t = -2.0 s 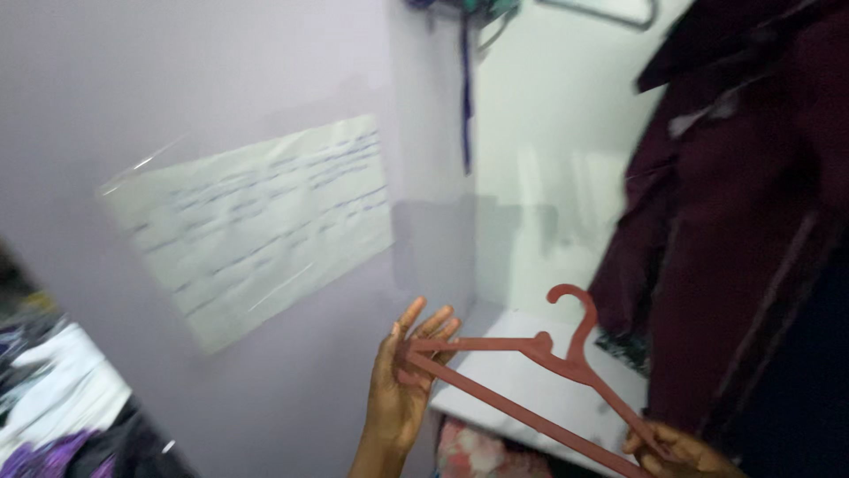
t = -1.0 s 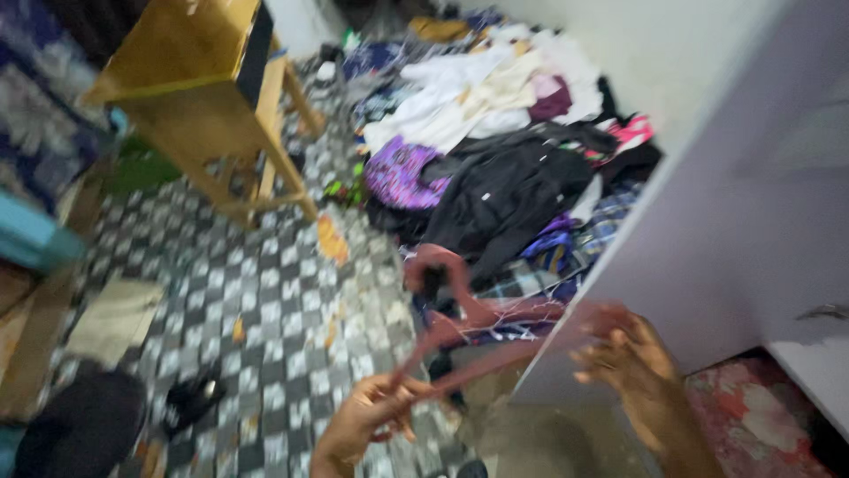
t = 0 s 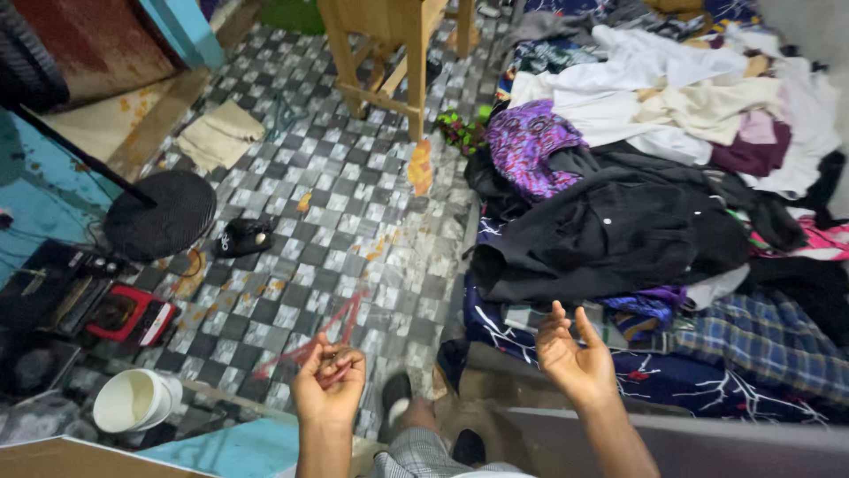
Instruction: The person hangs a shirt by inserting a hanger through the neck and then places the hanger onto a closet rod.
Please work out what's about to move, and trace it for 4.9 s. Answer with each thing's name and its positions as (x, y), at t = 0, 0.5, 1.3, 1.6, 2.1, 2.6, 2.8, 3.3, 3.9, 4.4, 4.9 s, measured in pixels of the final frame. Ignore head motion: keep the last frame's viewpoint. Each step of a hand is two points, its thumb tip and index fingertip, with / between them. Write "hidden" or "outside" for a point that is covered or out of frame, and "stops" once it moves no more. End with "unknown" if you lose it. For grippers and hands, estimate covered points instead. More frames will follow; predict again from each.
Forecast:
pink plastic hanger: (322, 340) (259, 191) outside outside outside outside outside outside stops
left hand: (315, 345)/(320, 336) (264, 202)/(270, 195) (386, 9)/(398, 16) outside outside outside outside outside outside outside outside
right hand: (588, 304)/(562, 297) (495, 181)/(478, 176) (534, 52)/(521, 51) outside outside outside outside outside (667, 31)/(672, 38) (630, 65)/(629, 71) (579, 56)/(578, 58)

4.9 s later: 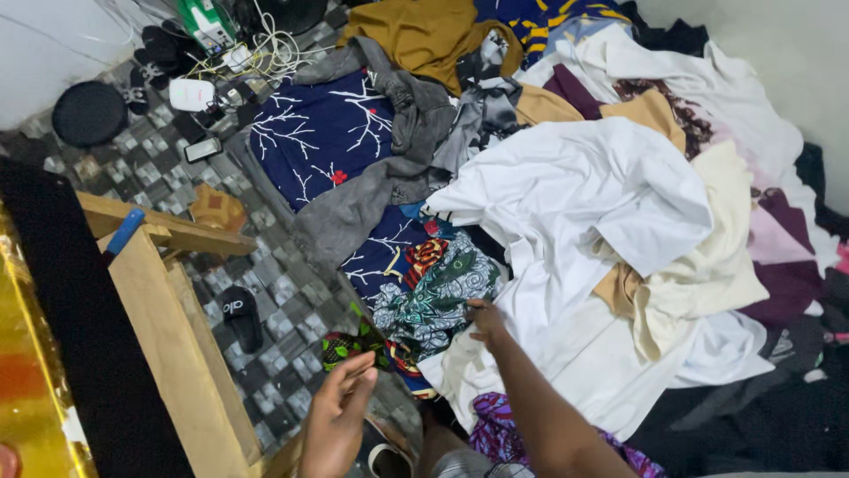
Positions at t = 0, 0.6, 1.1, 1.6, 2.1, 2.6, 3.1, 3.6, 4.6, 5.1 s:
maroon shirt with pink sleeves: (783, 263) (783, 263) (783, 263) (783, 263) (783, 263) (783, 263) (783, 263) (631, 216) (502, 291) outside
green patterned garment: (440, 295) (444, 313) (625, 275) (644, 276) (506, 334) stops
left hand: (372, 375)/(370, 358) (349, 402)/(353, 384) (355, 400)/(360, 381) (416, 354)/(419, 339) (440, 324)/(441, 315) (478, 293)/(479, 287) (471, 299)/(470, 296) (489, 311)/(492, 297) (413, 371)/(431, 355) outside
right hand: (470, 307)/(464, 299) (496, 302)/(481, 297) (801, 269)/(772, 247) (703, 282)/(664, 282) (654, 299)/(647, 300) (743, 290)/(743, 291) (809, 284)/(813, 274) (624, 258)/(622, 247) (580, 275)/(565, 273) outside

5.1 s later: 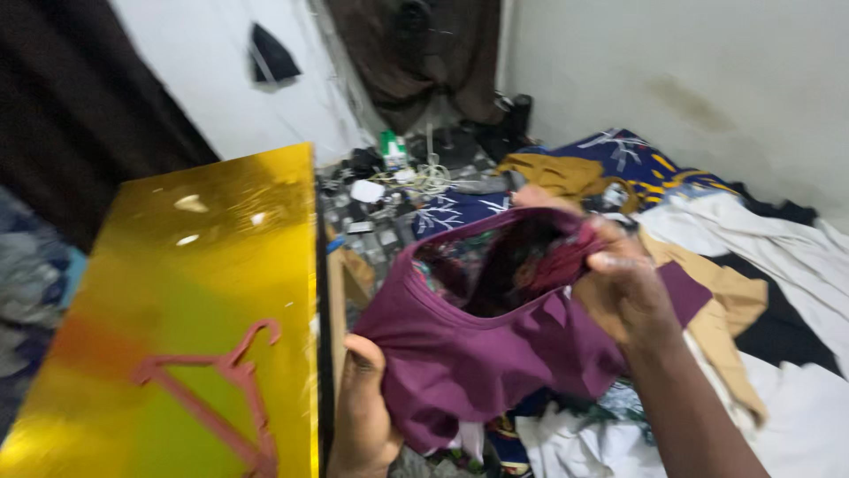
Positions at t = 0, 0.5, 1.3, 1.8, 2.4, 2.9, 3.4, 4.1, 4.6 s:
maroon shirt with pink sleeves: (491, 345) (293, 445) (355, 464) outside outside outside (220, 473) outside outside
left hand: (352, 351)/(395, 319) outside/(125, 415) outside outside outside (9, 428)/(0, 416) (155, 390)/(157, 381) (164, 388)/(182, 390) (129, 393)/(145, 398)
right hand: (601, 263)/(579, 238) (377, 346)/(372, 335) (294, 372)/(268, 370) (213, 453)/(193, 446) (67, 409)/(68, 401) (177, 368)/(185, 351) (172, 387)/(176, 383) (140, 406)/(153, 399) (112, 413)/(130, 406)

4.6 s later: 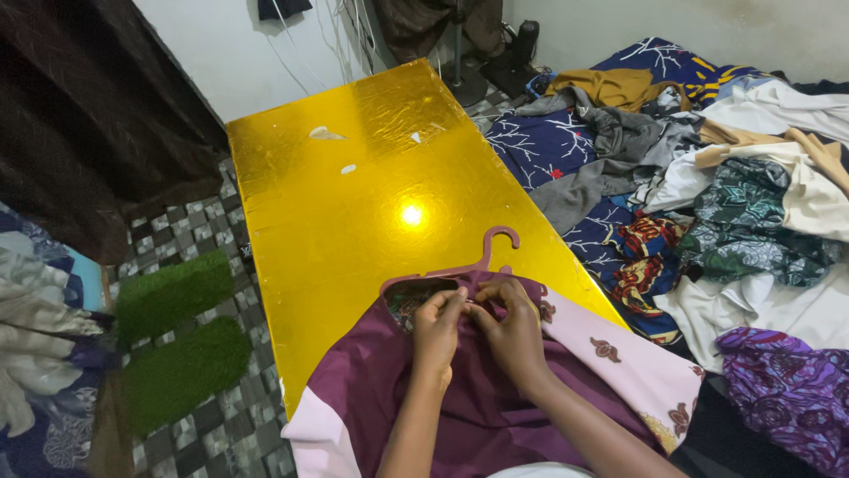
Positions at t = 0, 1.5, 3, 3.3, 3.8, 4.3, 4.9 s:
pink plastic hanger: (478, 266) (478, 266) (483, 268) (573, 212) (594, 196) (486, 298) (407, 308)
maroon shirt with pink sleeves: (471, 398) (492, 398) (475, 402) (479, 390) (480, 400) (467, 403) (460, 416)
left hand: (464, 292)/(471, 297) (444, 313)/(438, 315) (387, 361)/(367, 356) (387, 358)/(362, 345) (431, 339)/(421, 324) (384, 322)/(376, 311) (397, 307)/(388, 299)
right hand: (468, 308)/(483, 299) (538, 328)/(544, 321) (544, 302)/(552, 298) (600, 266)/(609, 267) (595, 235)/(588, 216) (529, 282)/(546, 287) (420, 302)/(428, 299)

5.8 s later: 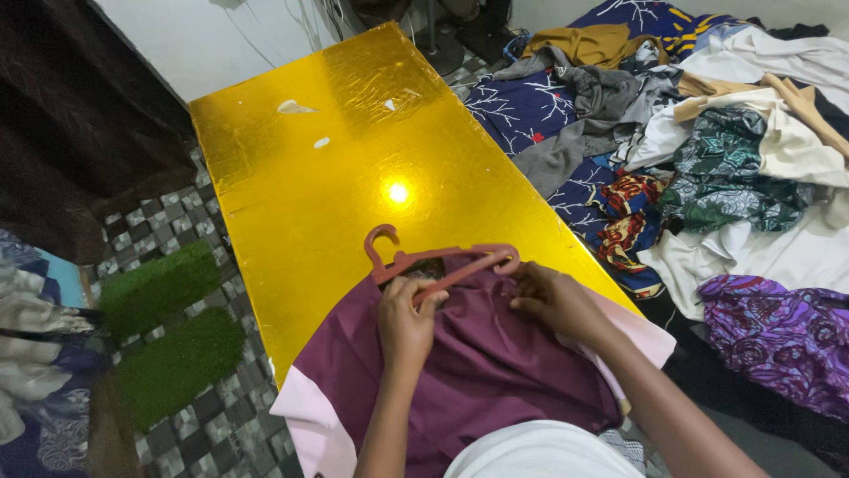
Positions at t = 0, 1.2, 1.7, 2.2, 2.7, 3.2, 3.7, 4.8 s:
pink plastic hanger: (424, 263) (409, 284) (403, 274) (411, 281) (414, 274) (420, 263) (417, 253) (410, 282)
maroon shirt with pink sleeves: (464, 365) (465, 369) (460, 364) (447, 370) (441, 371) (443, 365) (451, 356) (467, 377)
left hand: (445, 294)/(433, 292) (443, 324)/(427, 324) (427, 294)/(416, 300) (358, 306)/(344, 293) (346, 302)/(340, 305) (370, 288)/(351, 295) (370, 282)/(351, 284) (378, 324)/(347, 328)
right hand: (515, 305)/(513, 281) (526, 301)/(530, 306) (516, 277)/(514, 248) (454, 288)/(456, 279) (450, 273)/(447, 262) (459, 260)/(456, 252) (487, 241)/(492, 231) (495, 277)/(499, 265)

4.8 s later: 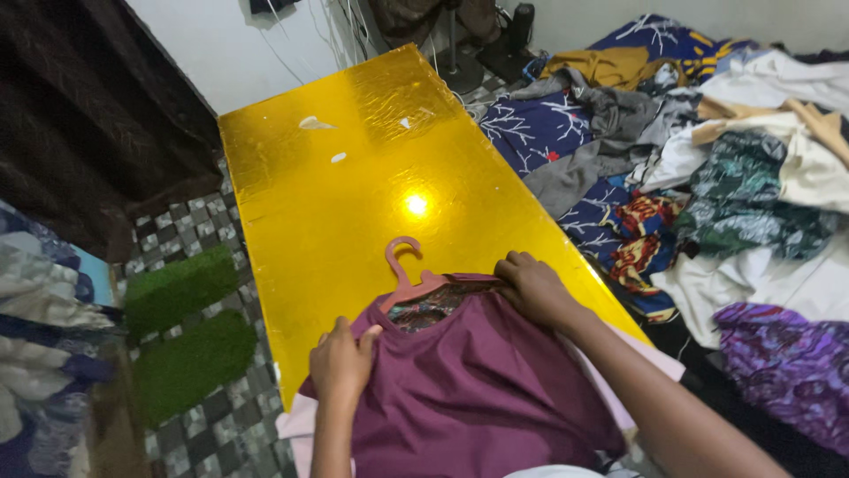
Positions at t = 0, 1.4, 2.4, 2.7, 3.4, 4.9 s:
pink plastic hanger: (414, 289) (532, 372) (408, 267) stops
maroon shirt with pink sleeves: (464, 385) outside (452, 368) (457, 352) (448, 357) (451, 358)
left hand: (380, 328)/(350, 331) outside (355, 324)/(329, 317) (378, 287)/(360, 272) (521, 273)/(514, 262) (523, 270)/(521, 268)
right hand: (495, 288)/(500, 277) (706, 327)/(701, 309) (474, 244)/(483, 234) (538, 241)/(542, 240) (530, 276)/(535, 266) (542, 275)/(543, 267)

